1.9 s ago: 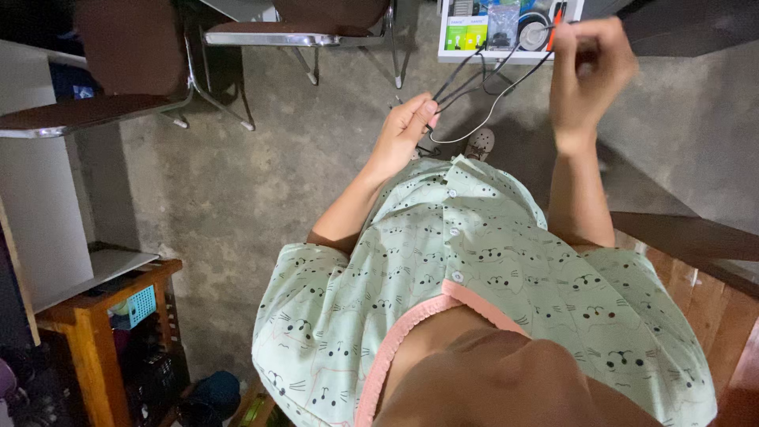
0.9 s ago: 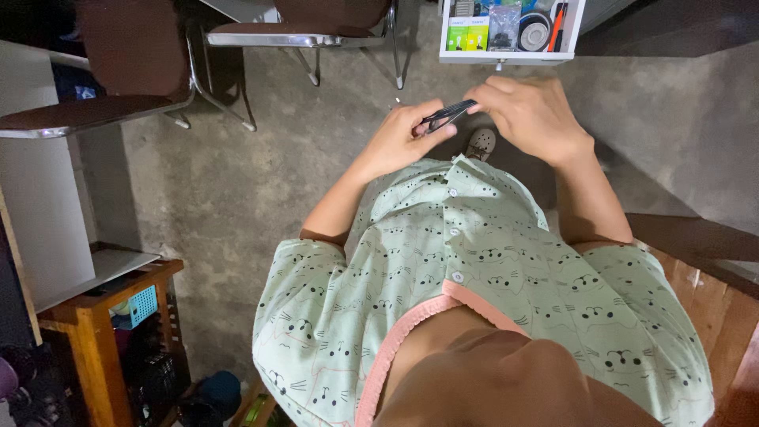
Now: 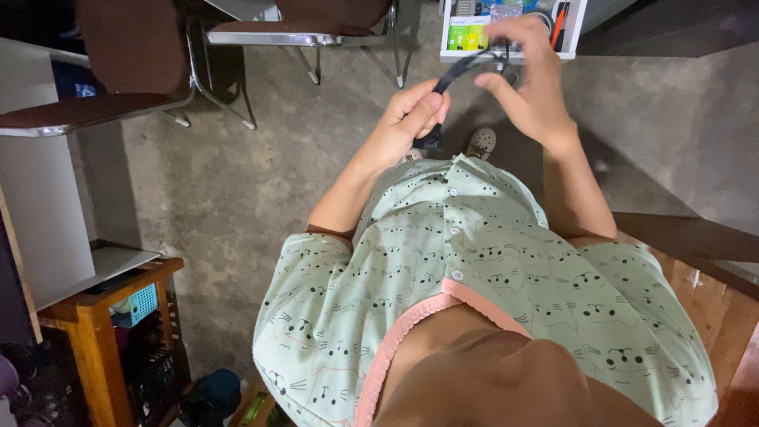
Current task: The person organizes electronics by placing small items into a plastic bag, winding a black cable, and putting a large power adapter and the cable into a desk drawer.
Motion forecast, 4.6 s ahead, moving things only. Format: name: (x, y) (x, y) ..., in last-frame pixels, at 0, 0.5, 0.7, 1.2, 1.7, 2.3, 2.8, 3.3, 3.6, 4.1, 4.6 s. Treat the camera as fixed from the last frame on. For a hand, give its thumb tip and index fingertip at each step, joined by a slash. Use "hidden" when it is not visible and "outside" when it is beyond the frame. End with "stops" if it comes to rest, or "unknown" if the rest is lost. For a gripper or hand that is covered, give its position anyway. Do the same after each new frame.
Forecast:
small black adapter with thin cable: (429, 134) (405, 117) (386, 108) (425, 131) (436, 126) (450, 115) (458, 113) (428, 123) (435, 111) (456, 115) (466, 109)
left hand: (437, 97)/(440, 119) (381, 58)/(395, 75) (376, 66)/(386, 85) (421, 87)/(434, 99) (443, 105)/(451, 124) (448, 108)/(454, 113) (454, 118)/(442, 125) (441, 105)/(439, 108) (422, 93)/(428, 109) (421, 90)/(436, 111) (424, 60)/(439, 73)
right hand: (470, 78)/(481, 50) (462, 134)/(454, 127) (539, 108)/(529, 110) (477, 104)/(469, 97) (489, 58)/(500, 47) (455, 124)/(453, 83) (465, 121)/(478, 105) (510, 88)/(531, 76) (506, 78)/(507, 81) (475, 96)/(472, 100) (495, 110)/(487, 68)

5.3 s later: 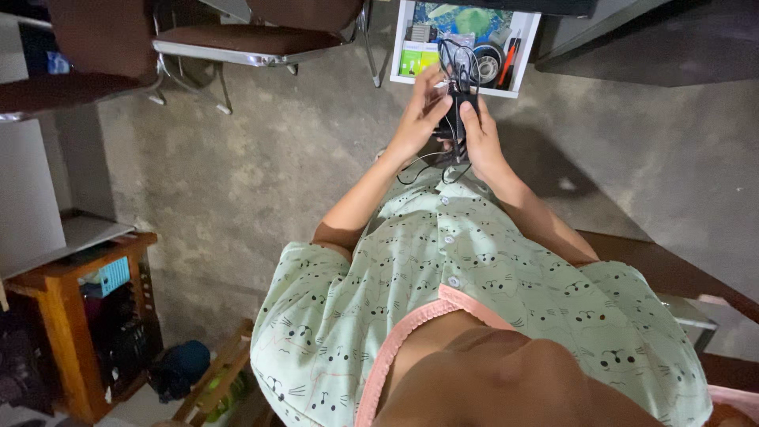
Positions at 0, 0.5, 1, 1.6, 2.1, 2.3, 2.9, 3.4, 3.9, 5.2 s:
small black adapter with thin cable: (460, 111) (459, 51) (470, 39) (465, 2) outside outside outside outside (468, 1) (500, 7)
left hand: (448, 100)/(438, 66) (454, 110)/(449, 72) (451, 122)/(437, 89) (414, 51)/(408, 47) (431, 60)/(420, 58) (416, 51)/(399, 50) (452, 42)/(456, 15) (460, 54)/(445, 17) (455, 60)/(452, 16) (472, 81)/(471, 38)
right hand: (466, 103)/(456, 92) (456, 92)/(458, 80) (456, 84)/(455, 88) (445, 61)/(454, 58) (444, 59)/(454, 53) (443, 61)/(462, 48) (448, 71)/(464, 60) (448, 45)/(481, 42) (447, 66)/(453, 69) (481, 73)/(488, 64)

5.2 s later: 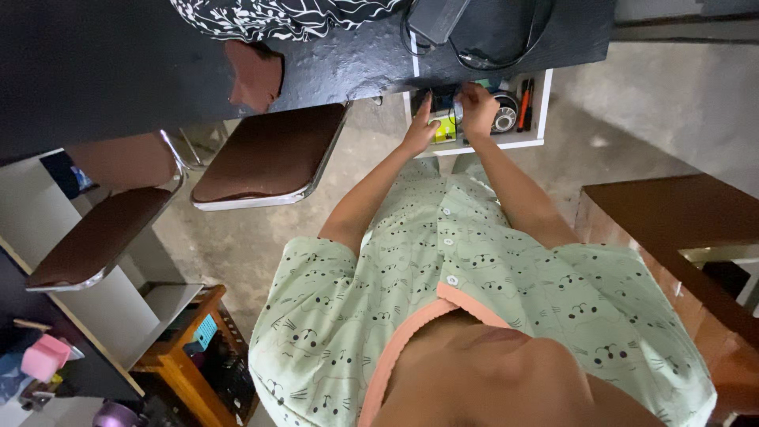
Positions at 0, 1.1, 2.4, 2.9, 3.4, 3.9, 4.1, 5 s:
white pen: (414, 53) (415, 70) (424, 96) (506, 105) hidden hidden hidden hidden
left hand: (450, 113)/(437, 72) (419, 90)/(405, 81) (411, 111)/(412, 105) (467, 111)/(461, 102) (465, 111)/(463, 104) (435, 111)/(433, 98) (436, 94)/(410, 74) (447, 64)/(402, 42)
right hand: (458, 93)/(463, 83) (462, 84)/(459, 72) (459, 104)/(456, 97) (505, 106)/(504, 103) (507, 100)/(511, 66) (494, 84)/(495, 73) (483, 83)/(485, 66) (484, 94)/(480, 84)

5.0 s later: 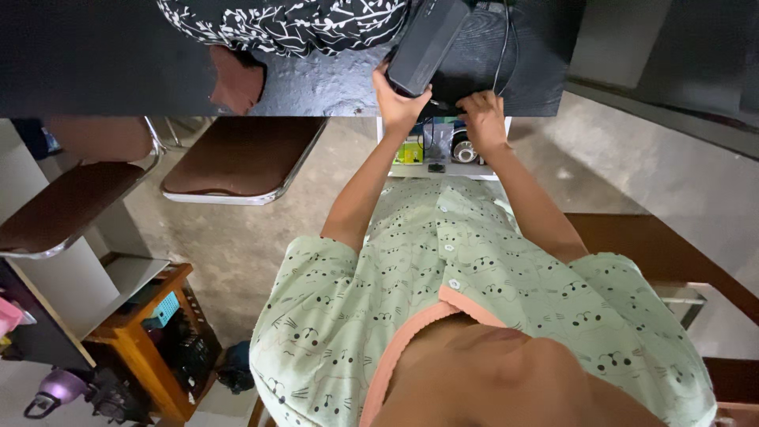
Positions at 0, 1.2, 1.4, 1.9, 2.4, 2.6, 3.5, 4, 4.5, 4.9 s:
large black power adapter with cord: (427, 45) outside outside outside outside outside outside outside outside outside
left hand: (430, 86)/(389, 59) (334, 294)/(280, 292) (322, 333)/(275, 324) (346, 361)/(346, 351) (366, 373)/(345, 339) (386, 346)/(361, 303) (361, 368)/(335, 317) (348, 367)/(321, 308) (330, 384)/(306, 314) (324, 379)/(296, 318)
right hand: (463, 118)/(460, 108) (418, 235)/(406, 235) (403, 269)/(398, 255) (379, 339)/(365, 305) (404, 307)/(415, 268) (399, 310)/(415, 272) (417, 301)/(414, 293) (404, 317)/(401, 291) (381, 322)/(403, 280) (398, 343)/(409, 331)

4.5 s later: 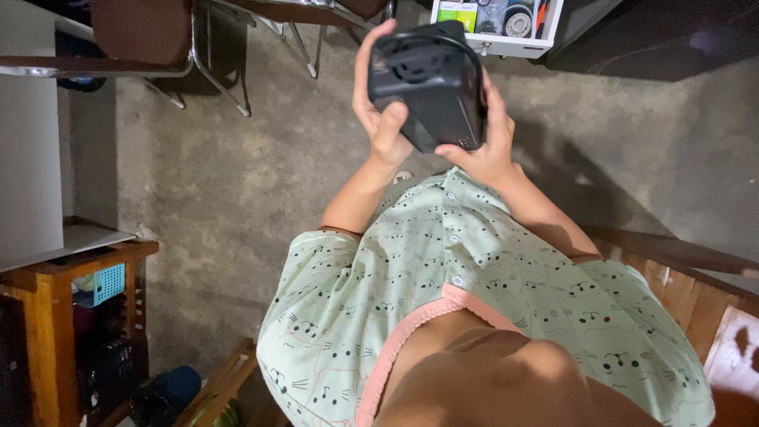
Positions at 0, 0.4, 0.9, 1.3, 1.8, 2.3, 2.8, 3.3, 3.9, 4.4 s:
large black power adapter with cord: (429, 88) (435, 97) (450, 135) (442, 127) (452, 109) (435, 97) (434, 108) (445, 142) (457, 123) (457, 112)
left hand: (406, 110)/(392, 33) (393, 120)/(374, 45) (442, 167)/(435, 98) (430, 153)/(410, 104) (443, 145)/(419, 89) (439, 123)/(425, 91) (419, 134)/(393, 80) (441, 163)/(435, 111) (457, 159)/(425, 97) (460, 136)/(433, 88)
right hand: (434, 151)/(481, 78) (462, 151)/(497, 97) (452, 163)/(457, 125) (466, 165)/(476, 94) (466, 151)/(506, 94) (446, 143)/(505, 76) (462, 154)/(491, 89) (447, 166)/(442, 122) (465, 160)/(496, 101) (453, 165)/(526, 79)

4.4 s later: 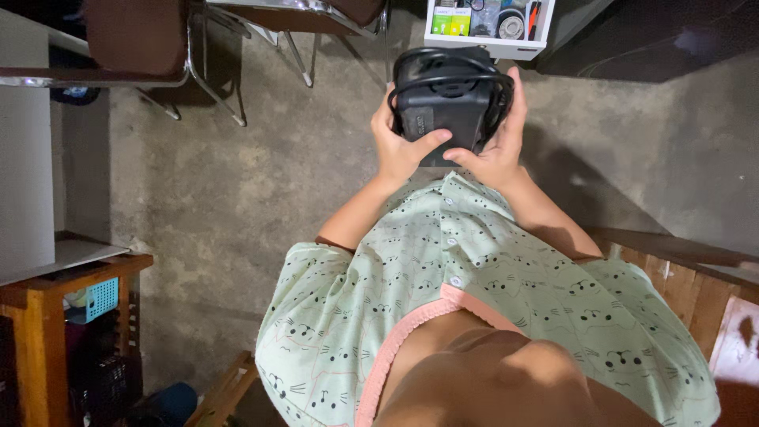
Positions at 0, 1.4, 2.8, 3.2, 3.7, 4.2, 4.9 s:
large black power adapter with cord: (447, 107) (514, 110) (479, 97) (476, 95) (475, 90) (474, 88) (475, 81)
left hand: (450, 130)/(422, 84) (436, 139)/(432, 112) (468, 116)/(440, 99) (460, 115)/(437, 95) (459, 96)/(440, 70) (455, 99)/(440, 68) (452, 94)/(447, 58)
right hand: (445, 160)/(513, 73) (525, 123)/(567, 94) (491, 95)/(497, 92) (486, 85)/(497, 81) (487, 74)/(498, 66) (482, 79)/(491, 68) (470, 100)/(492, 68)

